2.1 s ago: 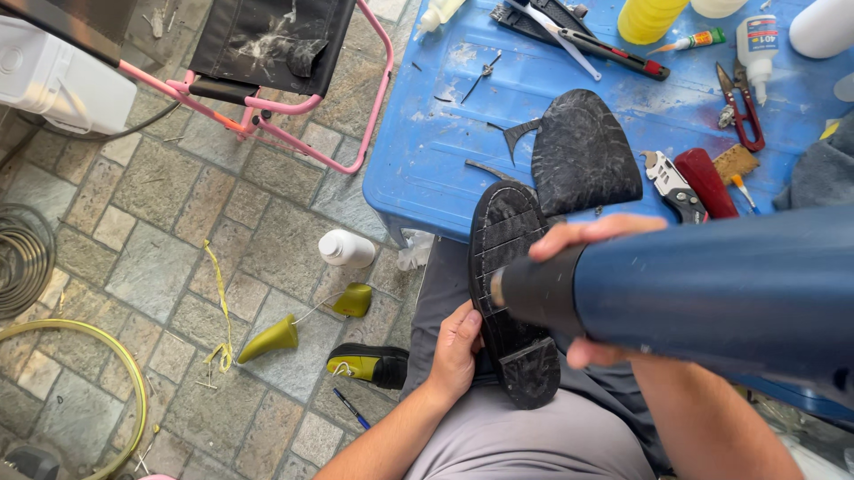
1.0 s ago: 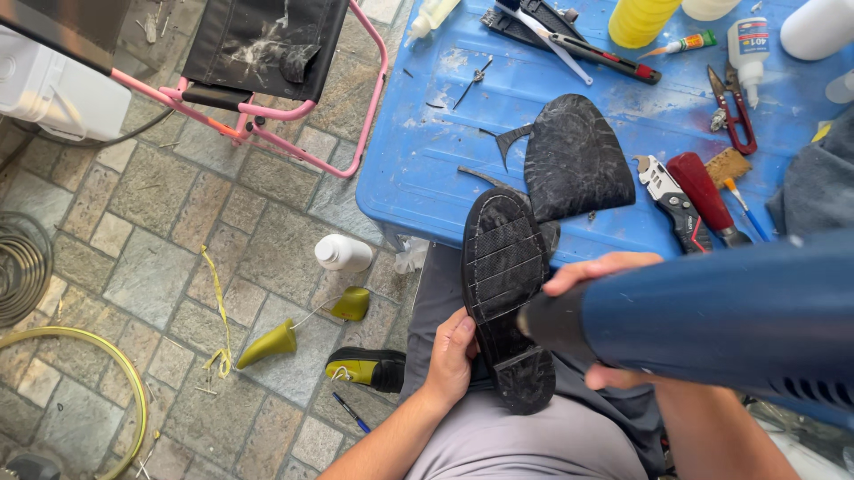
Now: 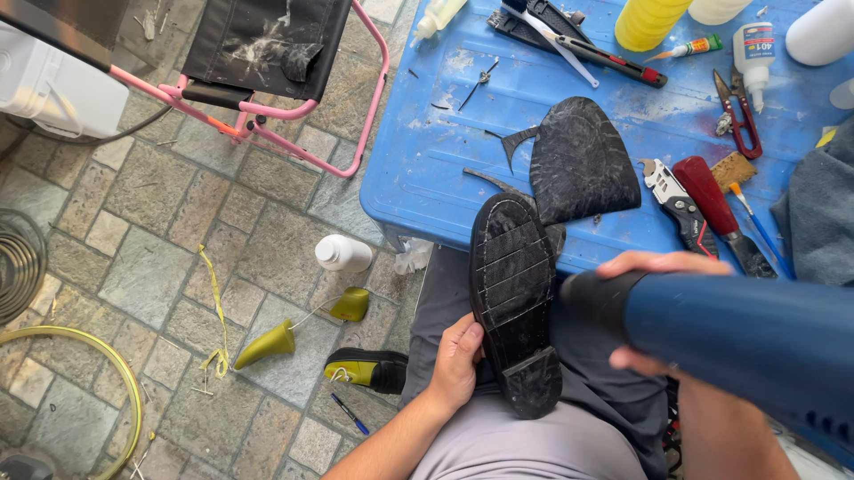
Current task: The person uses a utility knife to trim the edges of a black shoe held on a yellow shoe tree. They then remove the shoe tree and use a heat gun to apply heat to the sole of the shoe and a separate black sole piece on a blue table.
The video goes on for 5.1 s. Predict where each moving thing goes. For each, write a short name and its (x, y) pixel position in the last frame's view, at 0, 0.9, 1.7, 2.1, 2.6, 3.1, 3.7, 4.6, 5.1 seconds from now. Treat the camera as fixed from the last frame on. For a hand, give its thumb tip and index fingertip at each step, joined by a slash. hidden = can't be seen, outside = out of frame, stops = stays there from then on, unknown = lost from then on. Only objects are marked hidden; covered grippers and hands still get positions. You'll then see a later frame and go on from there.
blue heat gun: (734, 340) (730, 319) (700, 329) (718, 227) (709, 305) (715, 218) (730, 276) (742, 304) (713, 319)
left hand: (476, 325)/(504, 316) (474, 325)/(504, 320) (475, 326)/(503, 319) (478, 327)/(507, 322) (477, 328)/(505, 321) (480, 328)/(509, 323) (476, 329)/(505, 322) (481, 332)/(486, 324) (514, 306)/(469, 236)
right hand: (614, 355)/(645, 262) (622, 349)/(644, 253) (585, 383)/(592, 271) (615, 256)/(674, 156) (615, 380)/(603, 275) (608, 262)/(676, 152) (635, 315)/(668, 216) (644, 337)/(669, 234) (631, 375)/(659, 254)

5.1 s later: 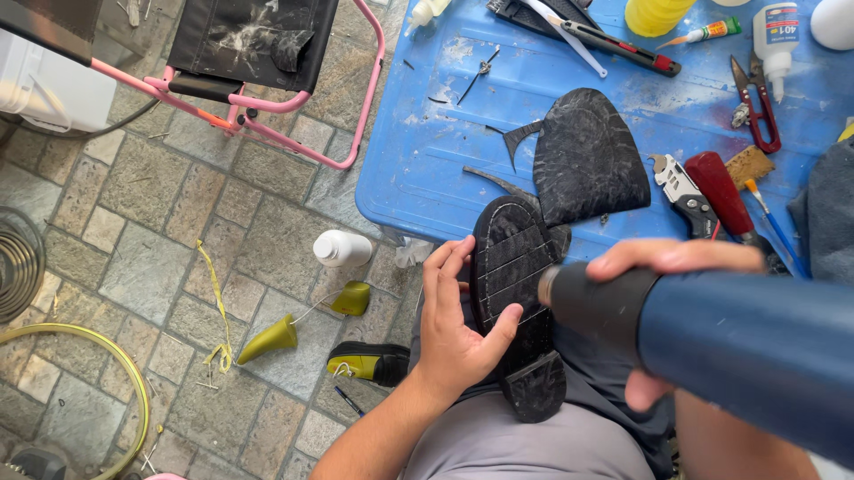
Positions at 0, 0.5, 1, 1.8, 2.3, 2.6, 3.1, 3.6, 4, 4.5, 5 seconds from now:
blue heat gun: (734, 340) (760, 279) (741, 328) (735, 298) (723, 327) (754, 322) (734, 285) (737, 387) (770, 325) (749, 190) (728, 354)
black shoe: (516, 307) (521, 308) (519, 306) (516, 304) (517, 308) (520, 310) (526, 318) (526, 326) (531, 325) (523, 320) (524, 318)
left hand: (516, 310)/(467, 238) (518, 306)/(472, 240) (498, 306)/(468, 238) (508, 323)/(466, 243) (514, 308)/(469, 241) (515, 306)/(470, 242) (497, 334)/(471, 245) (460, 330)/(460, 244) (462, 329)/(462, 247) (453, 335)/(458, 248) (456, 323)/(447, 240)
right hand: (642, 395)/(675, 266) (661, 305)/(750, 197) (640, 372)/(663, 258) (624, 319)/(670, 218) (627, 383)/(653, 249) (645, 356)/(677, 243) (589, 315)/(663, 199) (608, 442)/(614, 310) (644, 355)/(685, 254) (620, 262)/(658, 137) (584, 420)/(589, 283)

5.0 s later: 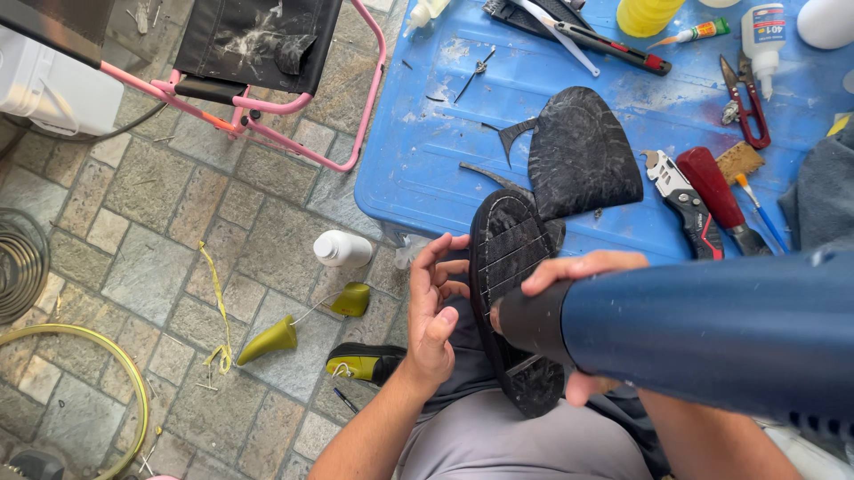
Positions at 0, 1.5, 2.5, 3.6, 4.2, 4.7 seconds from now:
blue heat gun: (707, 331) (699, 383) (712, 240) (737, 196) (719, 340) (746, 264)
left hand: (452, 312)/(445, 235) (445, 305)/(448, 240) (450, 307)/(450, 242) (412, 262)/(419, 245) (395, 241)/(393, 231) (390, 240)/(390, 231)
right hand: (573, 399)/(577, 268) (565, 424)/(574, 305) (568, 294)/(612, 173) (603, 254)/(655, 141) (589, 395)/(597, 274) (628, 316)/(667, 203)

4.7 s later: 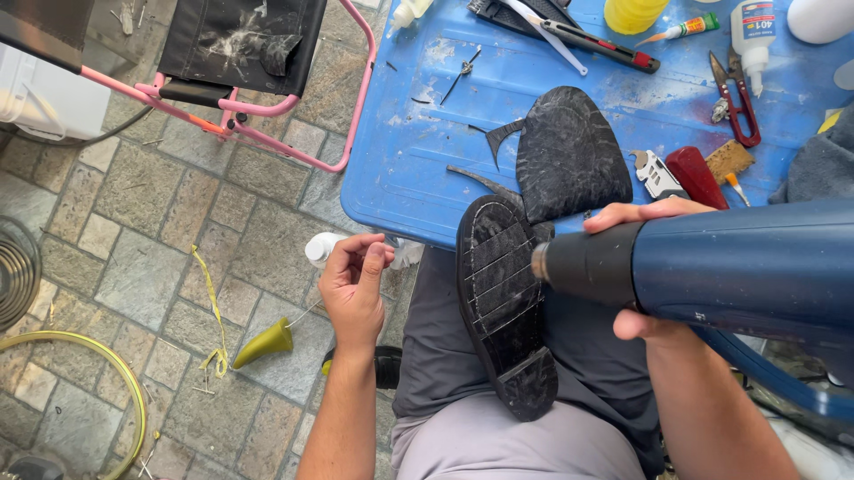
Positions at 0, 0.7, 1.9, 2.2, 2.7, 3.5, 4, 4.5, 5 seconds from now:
blue heat gun: (734, 271) (742, 69) (729, 88) (750, 133) (731, 101) (741, 78) (754, 110) (695, 98) (748, 68)
left hand: (378, 249)/(378, 240) (362, 255)/(366, 247) (516, 302)/(466, 212) (510, 289)/(461, 209) (505, 287)/(461, 208) (509, 303)/(459, 213) (433, 282)/(425, 212) (432, 280)/(439, 219) (432, 272)/(444, 221)
right hand: (618, 325)/(653, 208) (607, 129)/(652, 68) (588, 177)/(629, 82) (613, 230)/(621, 156) (593, 174)/(648, 88) (588, 144)/(640, 72) (645, 186)/(655, 130) (574, 204)/(593, 116) (637, 146)/(670, 110)

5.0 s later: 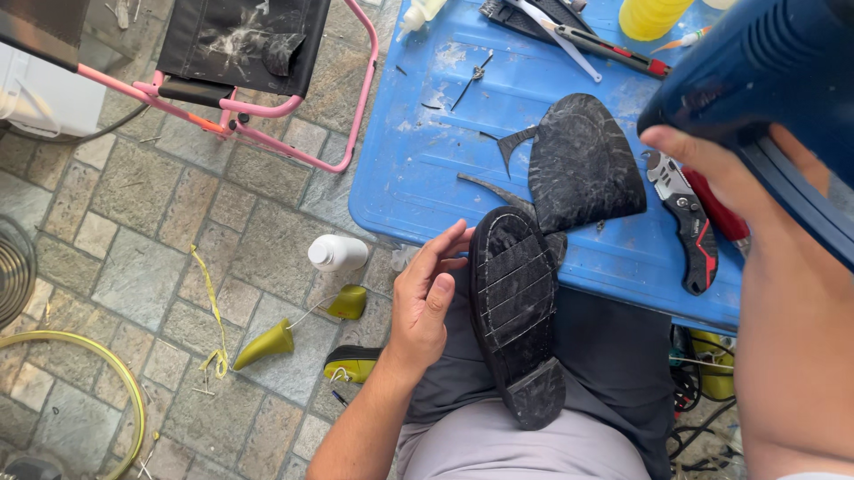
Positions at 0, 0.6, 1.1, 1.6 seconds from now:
blue heat gun: (774, 73) (742, 196) (757, 290) (742, 292)
left hand: (447, 274)/(458, 222) (456, 246)/(463, 209) (495, 224)/(546, 197) (503, 196)/(504, 188)
right hand: (656, 150)/(690, 115) (622, 262)/(671, 139) (672, 328)/(717, 225) (635, 348)/(675, 213)

